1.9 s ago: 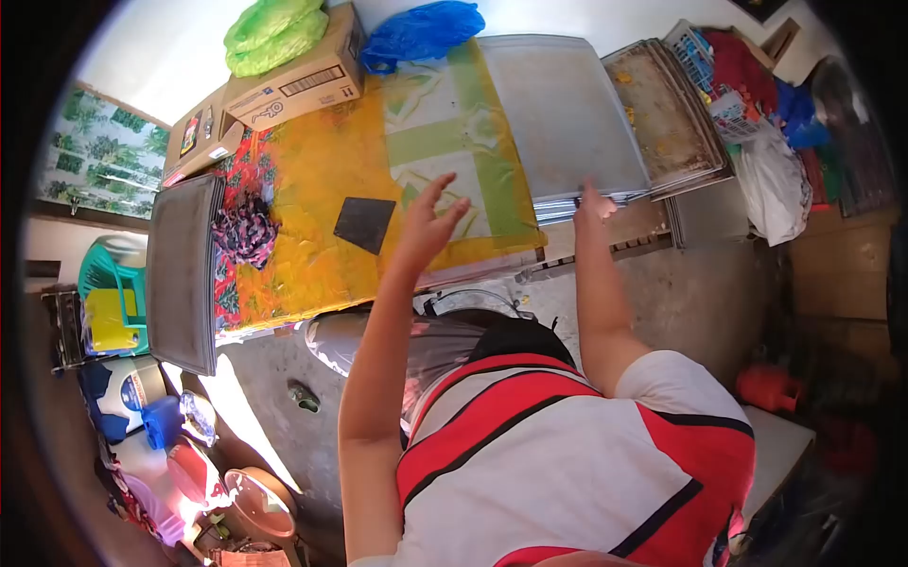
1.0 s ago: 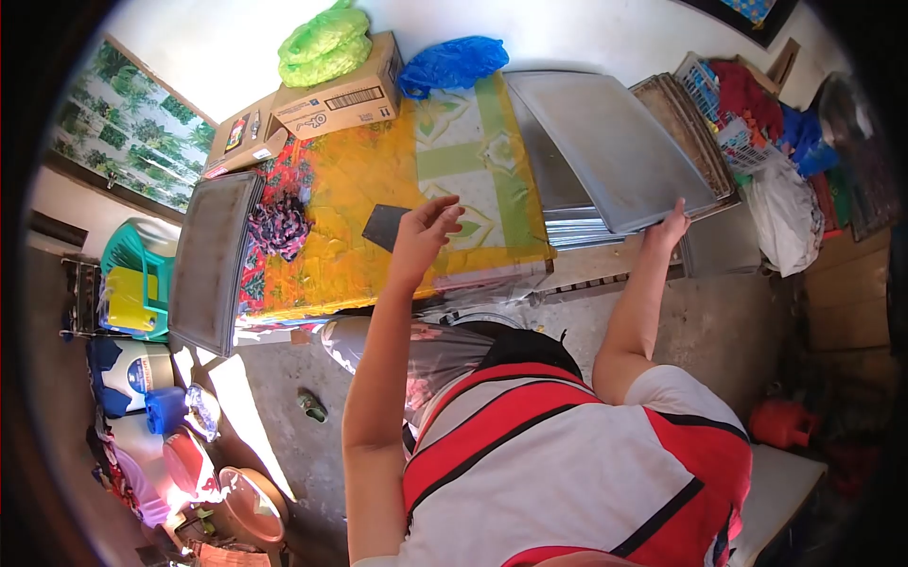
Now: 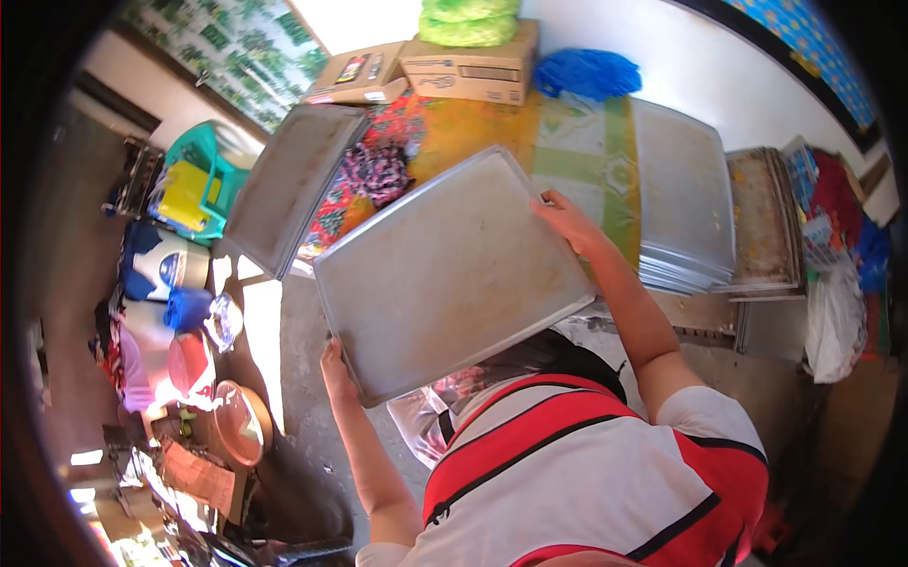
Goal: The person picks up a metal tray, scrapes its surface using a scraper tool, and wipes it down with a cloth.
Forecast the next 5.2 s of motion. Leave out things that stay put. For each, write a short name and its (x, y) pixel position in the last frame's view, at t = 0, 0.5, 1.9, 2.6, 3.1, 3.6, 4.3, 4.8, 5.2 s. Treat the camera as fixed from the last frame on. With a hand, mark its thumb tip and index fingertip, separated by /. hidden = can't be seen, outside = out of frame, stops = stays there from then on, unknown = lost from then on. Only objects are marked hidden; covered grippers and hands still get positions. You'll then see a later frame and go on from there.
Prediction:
gray metal baking tray: (448, 272) (406, 271) (442, 251) (437, 253) (440, 250) (440, 249) (438, 251) (442, 250) (445, 249)
dark flat rectangular scraper: hidden hidden (532, 165) (475, 205) (495, 171) (504, 136) (437, 163) (466, 184) (504, 196)
left hand: (333, 337)/(343, 331) (334, 357)/(343, 348) (367, 323)/(379, 314) (369, 325)/(380, 315) (371, 330)/(369, 319) (375, 331)/(372, 320) (380, 331)/(376, 321) stops
right hand: (531, 201)/(530, 205) (448, 193)/(461, 178) (522, 166)/(548, 145) (469, 215)/(494, 189) (483, 184)/(514, 162) (482, 150)/(509, 130) (427, 183)/(447, 161) (454, 197)/(483, 174) (505, 200)/(528, 176)

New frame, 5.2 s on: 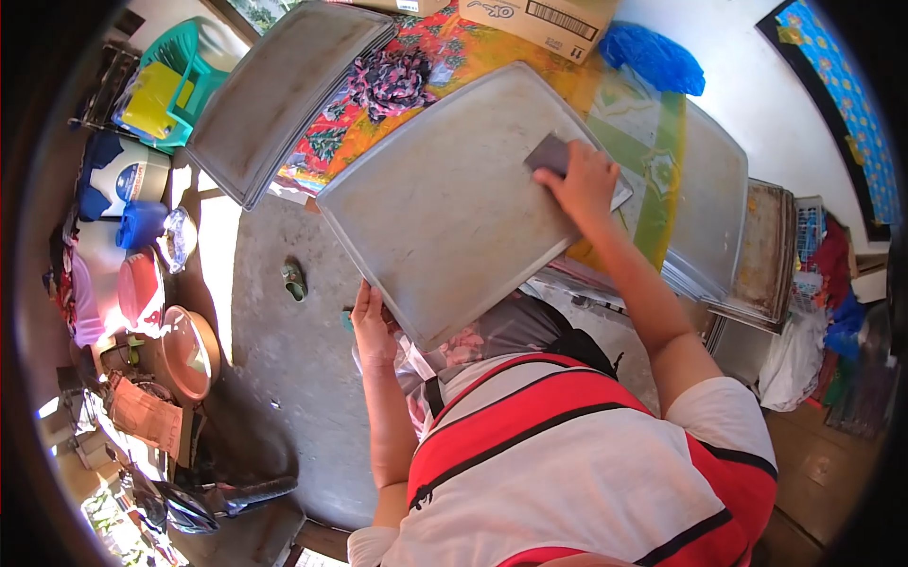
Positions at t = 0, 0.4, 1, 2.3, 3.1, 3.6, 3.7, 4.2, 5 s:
dark flat rectangular scraper: (552, 160) (569, 134) (464, 176) (426, 185) (533, 78) (538, 80) (477, 107) (468, 131) (477, 136)
right hand: (550, 165)/(584, 147) (555, 143)/(586, 128) (466, 184)/(491, 156) (425, 206)/(445, 168) (513, 86)/(547, 69) (522, 84)/(557, 78) (470, 123)/(495, 98) (448, 142)/(487, 117) (492, 130)/(500, 115)

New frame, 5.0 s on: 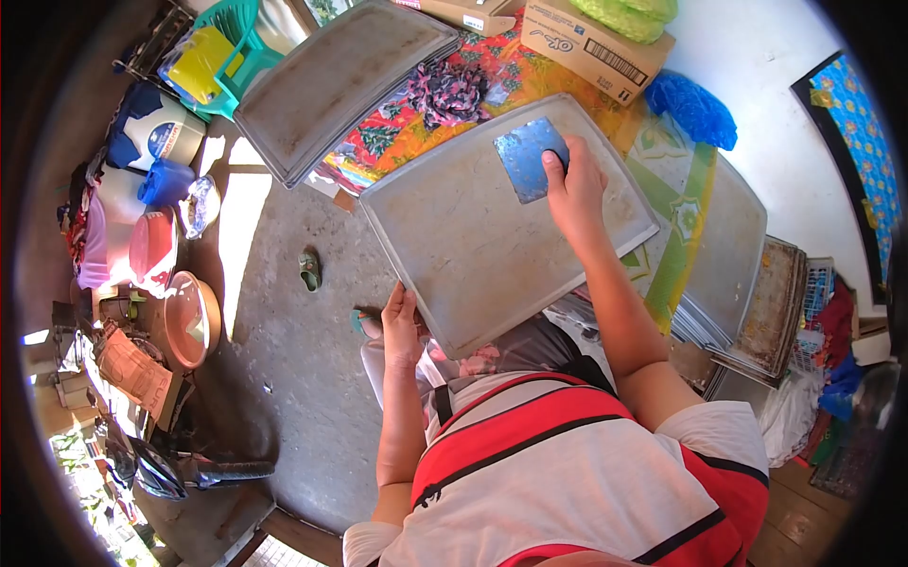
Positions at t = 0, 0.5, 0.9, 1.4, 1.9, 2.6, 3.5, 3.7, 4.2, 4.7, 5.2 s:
dark flat rectangular scraper: (532, 159) (542, 161) (548, 156) (641, 172) (631, 169) (625, 175) (618, 201) (649, 195) (619, 212) (624, 216) (550, 249)
left hand: (409, 289)/(414, 275) (409, 290)/(413, 276) (408, 290)/(413, 276) (410, 291)/(415, 278) (402, 288)/(408, 276) (404, 287)/(409, 277) (407, 284)/(415, 275) (407, 287)/(412, 277) (403, 283)/(409, 274) (393, 266)/(398, 259) (402, 262)/(408, 256)
right hand: (547, 155)/(556, 143) (562, 161)/(560, 156) (569, 159)/(567, 153) (645, 162)/(662, 164) (621, 179)/(650, 161) (609, 184)/(640, 174) (606, 210)/(639, 199) (630, 200)/(662, 197) (605, 220)/(639, 214) (606, 218)/(642, 219) (549, 254)/(587, 241)

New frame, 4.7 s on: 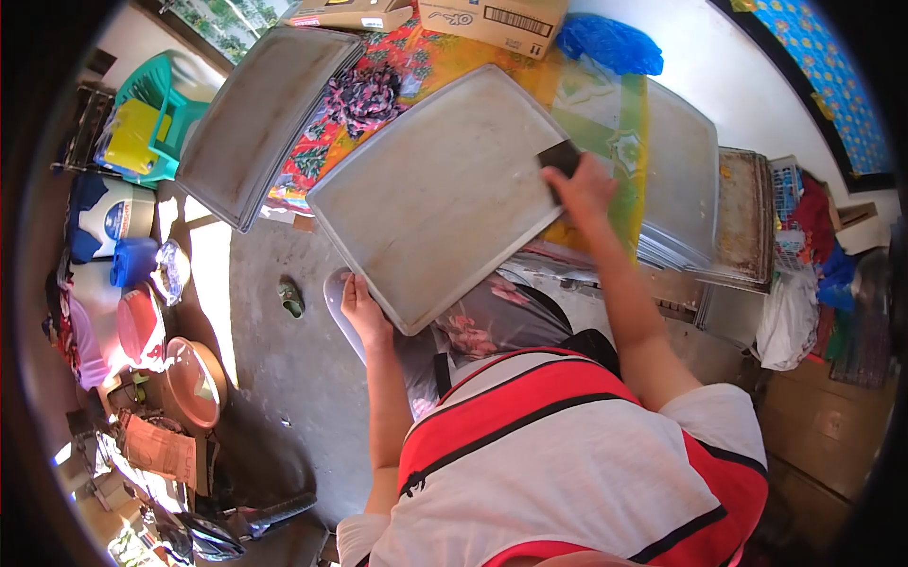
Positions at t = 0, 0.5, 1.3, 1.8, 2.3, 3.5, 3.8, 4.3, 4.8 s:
dark flat rectangular scraper: (560, 166) (495, 218) (574, 147) (503, 123) (548, 93) (473, 92) (472, 134) (613, 146) (610, 141)
left hand: (355, 275)/(359, 267) (363, 269)/(367, 261) (370, 275)/(378, 270) (366, 274)/(377, 268) (369, 275)/(378, 271) (367, 274)/(368, 269) (369, 275)/(378, 270) stops
right hand: (543, 172)/(580, 164) (495, 222)/(529, 200) (561, 158)/(595, 142) (497, 139)/(524, 111) (539, 107)/(566, 83) (469, 105)/(489, 74) (467, 153)/(493, 128) (599, 148)/(630, 142) (596, 145)/(627, 138)

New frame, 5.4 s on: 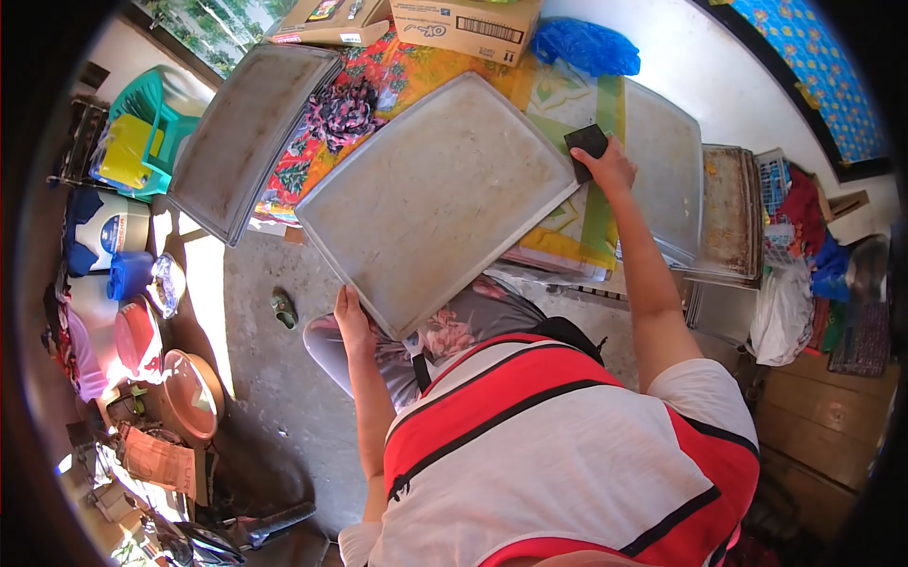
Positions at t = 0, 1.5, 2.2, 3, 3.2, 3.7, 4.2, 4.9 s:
gray metal baking tray: (434, 201) (431, 205) (432, 204) (424, 202) (424, 204) (427, 203) (425, 208) (417, 208)
dark flat rectangular scraper: (587, 149) (547, 137) (523, 105) (494, 82) (471, 90) (438, 107) (426, 117) (317, 208)
right hand: (572, 151)/(605, 143) (538, 150)/(566, 127) (515, 119)/(540, 91) (479, 89)/(512, 71) (461, 97)/(488, 71) (429, 122)/(453, 97) (414, 132)/(435, 105) (322, 218)/(319, 181)

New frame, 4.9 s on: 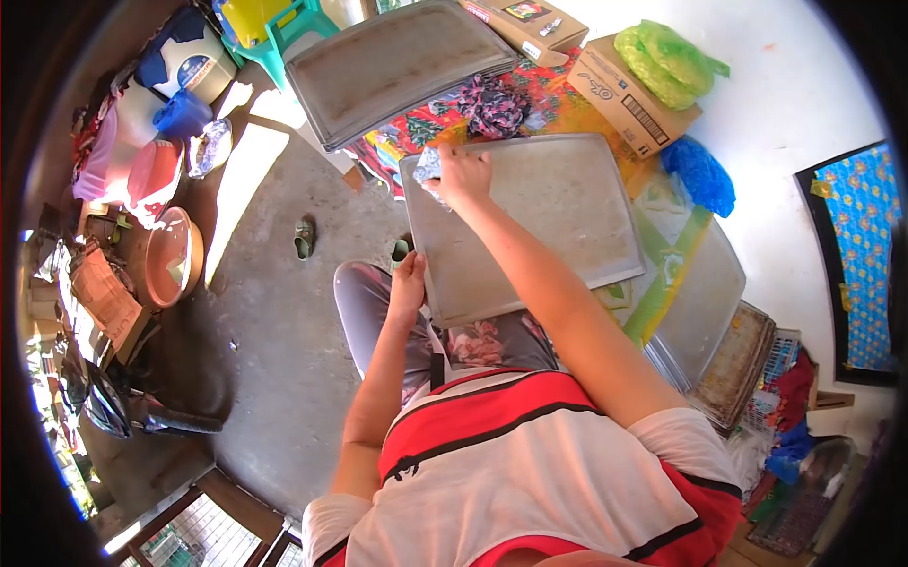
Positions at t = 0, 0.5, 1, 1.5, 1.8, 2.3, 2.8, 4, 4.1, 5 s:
dark flat rectangular scraper: (433, 172) (481, 156) (442, 180) (447, 200) (452, 210) (480, 232) (540, 197) (598, 182) (547, 195) (567, 242)
right hand: (431, 183)/(450, 150) (471, 170)/(492, 144) (441, 196)/(457, 165) (449, 205)/(468, 177) (449, 224)/(472, 196) (470, 244)/(497, 217) (538, 207)/(567, 187) (588, 179)/(616, 184) (537, 205)/(565, 194) (557, 250)/(586, 241)

